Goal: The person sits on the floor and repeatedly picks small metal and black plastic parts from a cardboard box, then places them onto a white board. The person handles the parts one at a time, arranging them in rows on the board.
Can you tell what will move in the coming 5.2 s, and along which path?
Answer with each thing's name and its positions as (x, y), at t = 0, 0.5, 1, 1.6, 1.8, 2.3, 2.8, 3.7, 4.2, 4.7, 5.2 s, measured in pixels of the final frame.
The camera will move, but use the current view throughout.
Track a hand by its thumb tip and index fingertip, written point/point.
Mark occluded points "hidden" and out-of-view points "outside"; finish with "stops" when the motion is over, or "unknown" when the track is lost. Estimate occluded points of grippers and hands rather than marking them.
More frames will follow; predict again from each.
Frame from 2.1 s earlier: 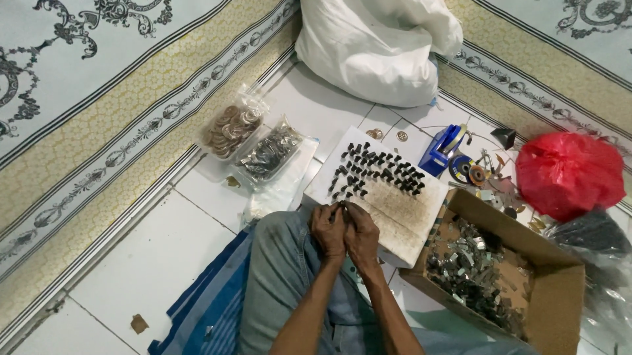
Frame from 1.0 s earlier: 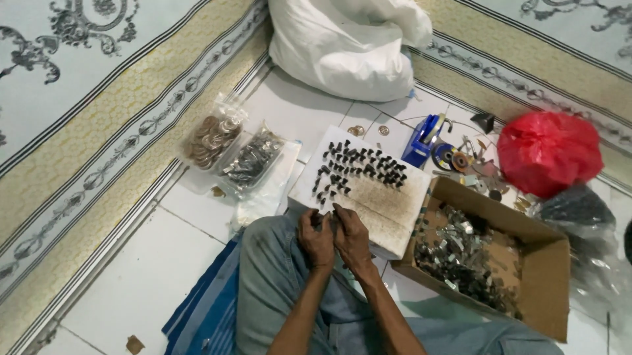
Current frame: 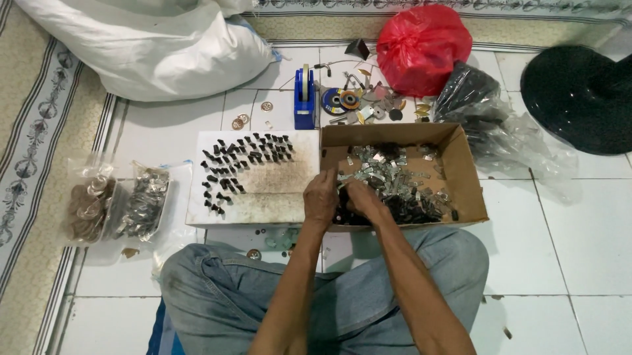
left hand: (332, 180)/(334, 175) (332, 181)/(336, 176) (333, 183)/(337, 177) (334, 188)/(337, 181) (341, 193)/(337, 182) (344, 192)/(347, 184) (352, 195)/(352, 184) stops
right hand: (346, 199)/(346, 187) (346, 207)/(350, 202) (352, 211)/(356, 200) (345, 199)/(343, 197) (353, 199)/(352, 197) (363, 198)/(360, 194) (356, 190)/(353, 191) (359, 188)/(355, 185) (368, 190)/(370, 190) (367, 190)/(369, 193) (371, 186)/(373, 191)

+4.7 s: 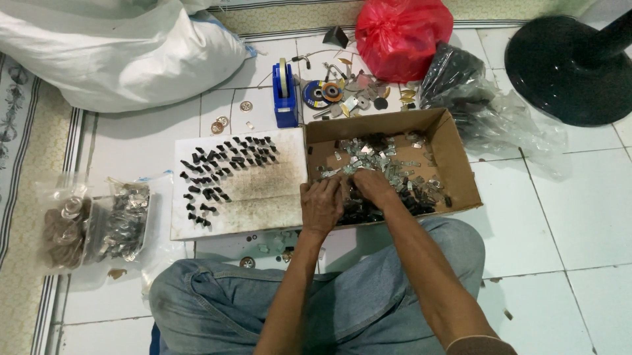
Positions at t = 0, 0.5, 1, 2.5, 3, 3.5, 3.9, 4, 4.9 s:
right hand: (358, 181)/(360, 185) (362, 177)/(365, 182) (354, 187)/(355, 189) (363, 192)/(368, 179) (371, 190)/(373, 187) (353, 189)/(355, 191) (369, 191)/(371, 192) (363, 197)/(366, 194) (358, 185)/(353, 175)

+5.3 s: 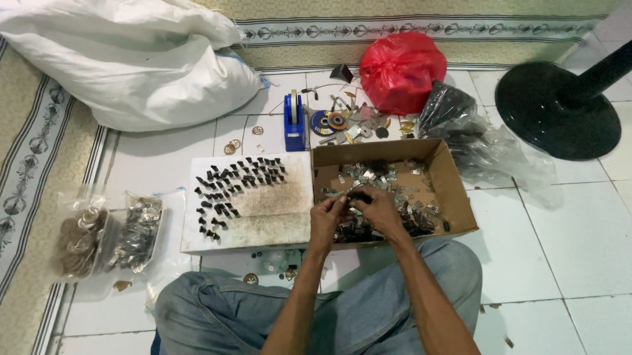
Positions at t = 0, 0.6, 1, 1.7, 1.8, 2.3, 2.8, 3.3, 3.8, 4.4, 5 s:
right hand: (351, 204)/(348, 193) (352, 206)/(345, 198) (355, 213)/(347, 205) stops

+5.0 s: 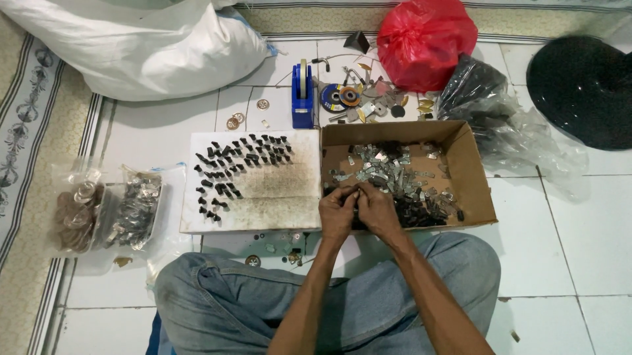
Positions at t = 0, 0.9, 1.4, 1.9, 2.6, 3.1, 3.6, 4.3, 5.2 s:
small black plastic part: (357, 188) (359, 189) (359, 187) (356, 190) (359, 185) (365, 185) (365, 185) (360, 181) (322, 191)
left hand: (359, 192)/(360, 185) (360, 192)/(360, 184) (357, 193)/(360, 184) (354, 192)/(349, 186) (348, 182)/(355, 189) (349, 191)/(349, 176) (361, 195)/(358, 188) (355, 188)/(350, 181) (319, 195)/(317, 187)
right hand: (361, 194)/(351, 189) (361, 195)/(352, 188) (360, 196)/(352, 186) (364, 194)/(355, 184) (362, 190)/(358, 187) (365, 189)/(359, 184) (365, 190)/(359, 184) (360, 186)/(359, 177) (326, 192)/(327, 185)

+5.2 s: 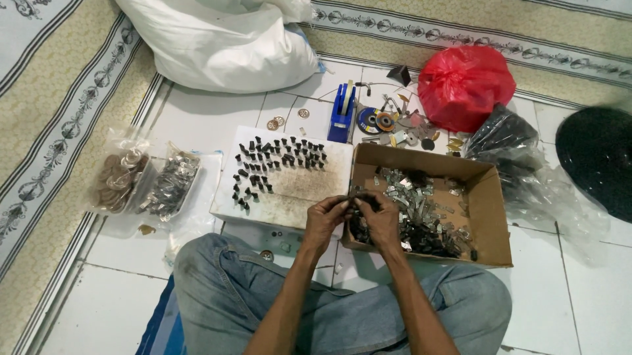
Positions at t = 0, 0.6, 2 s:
small black plastic part: (353, 200) (351, 203) (265, 206)
left hand: (348, 203)/(347, 196) (351, 204)/(348, 197) (263, 213)/(257, 206)
right hand: (356, 201)/(358, 195) (357, 204)/(352, 200) (262, 209)/(261, 201)

